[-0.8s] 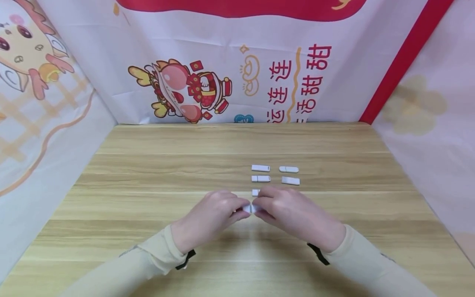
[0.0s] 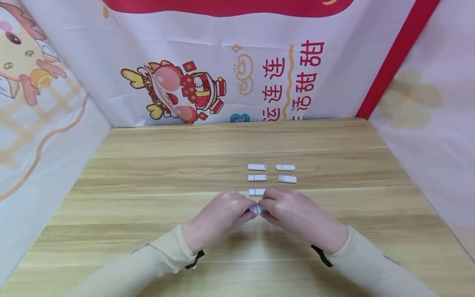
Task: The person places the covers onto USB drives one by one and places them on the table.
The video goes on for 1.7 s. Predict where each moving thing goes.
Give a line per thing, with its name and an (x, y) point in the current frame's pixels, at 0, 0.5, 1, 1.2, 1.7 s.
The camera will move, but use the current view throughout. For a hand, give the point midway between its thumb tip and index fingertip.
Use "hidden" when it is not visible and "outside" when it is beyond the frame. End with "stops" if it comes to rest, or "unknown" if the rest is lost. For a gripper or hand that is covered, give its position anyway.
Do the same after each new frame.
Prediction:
white USB drive: (260, 210) (264, 217) (275, 213) (280, 205) (293, 188)
small white USB cap: (253, 210) (259, 216) (270, 212) (275, 204) (288, 187)
left hand: (253, 213) (258, 219) (269, 214) (274, 207) (283, 190)
right hand: (257, 210) (264, 216) (275, 211) (280, 205) (289, 190)

